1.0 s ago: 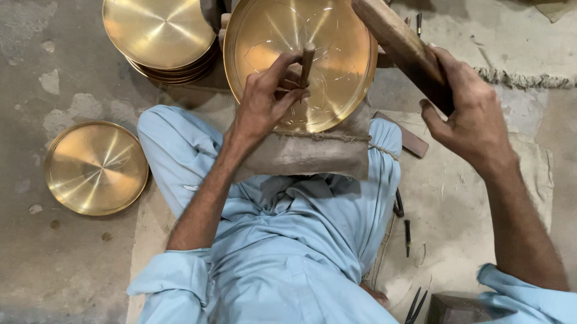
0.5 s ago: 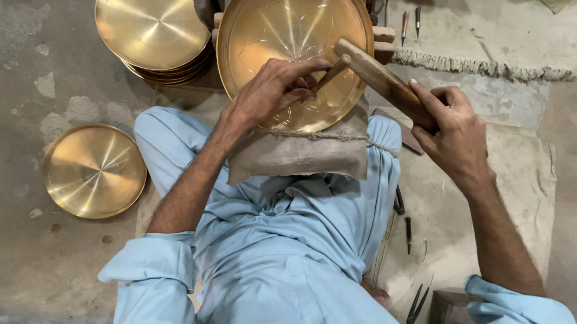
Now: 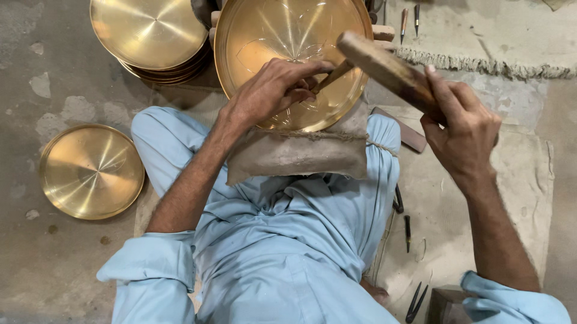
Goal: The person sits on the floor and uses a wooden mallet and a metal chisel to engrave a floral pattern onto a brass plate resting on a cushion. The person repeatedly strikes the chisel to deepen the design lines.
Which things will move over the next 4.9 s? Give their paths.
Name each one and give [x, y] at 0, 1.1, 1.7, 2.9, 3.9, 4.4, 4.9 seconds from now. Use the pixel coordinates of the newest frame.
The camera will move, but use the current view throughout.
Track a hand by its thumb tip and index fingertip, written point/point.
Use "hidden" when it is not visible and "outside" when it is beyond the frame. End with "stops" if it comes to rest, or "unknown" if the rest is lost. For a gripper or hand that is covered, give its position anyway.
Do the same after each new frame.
wooden mallet: [401, 79] [413, 65] [395, 86] [438, 48] [392, 74] [410, 62] [419, 55]
metal chisel: [331, 77] [325, 76] [327, 82] [324, 81] [293, 76] [297, 76] [306, 70]
left hand: [310, 96]/[336, 65] [311, 96]/[328, 60] [308, 100]/[331, 69] [308, 102]/[325, 65] [298, 101]/[290, 66] [296, 101]/[293, 64] [302, 93]/[304, 58]
right hand: [425, 108]/[434, 63] [426, 109]/[434, 65] [422, 110]/[433, 66] [421, 109]/[431, 61] [417, 105]/[416, 64] [429, 78]/[422, 29] [424, 101]/[437, 50]

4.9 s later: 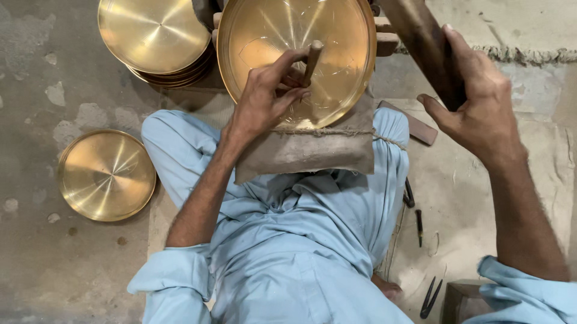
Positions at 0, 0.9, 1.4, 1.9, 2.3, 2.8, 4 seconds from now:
wooden mallet: [426, 45] [413, 64] [412, 91] [426, 103] [426, 79] [453, 60] [453, 68]
metal chisel: [310, 67] [325, 75] [306, 57] [325, 59] [330, 62] [332, 66] [343, 80]
left hand: [306, 90]/[307, 55] [307, 96]/[323, 61] [305, 82]/[309, 45] [320, 87]/[325, 43] [320, 87]/[329, 50] [318, 89]/[330, 55] [320, 99]/[340, 70]
right hand: [432, 92]/[444, 40] [433, 107]/[433, 61] [427, 134]/[431, 95] [394, 152]/[404, 141] [410, 124]/[435, 96] [457, 90]/[464, 47] [433, 121]/[448, 75]

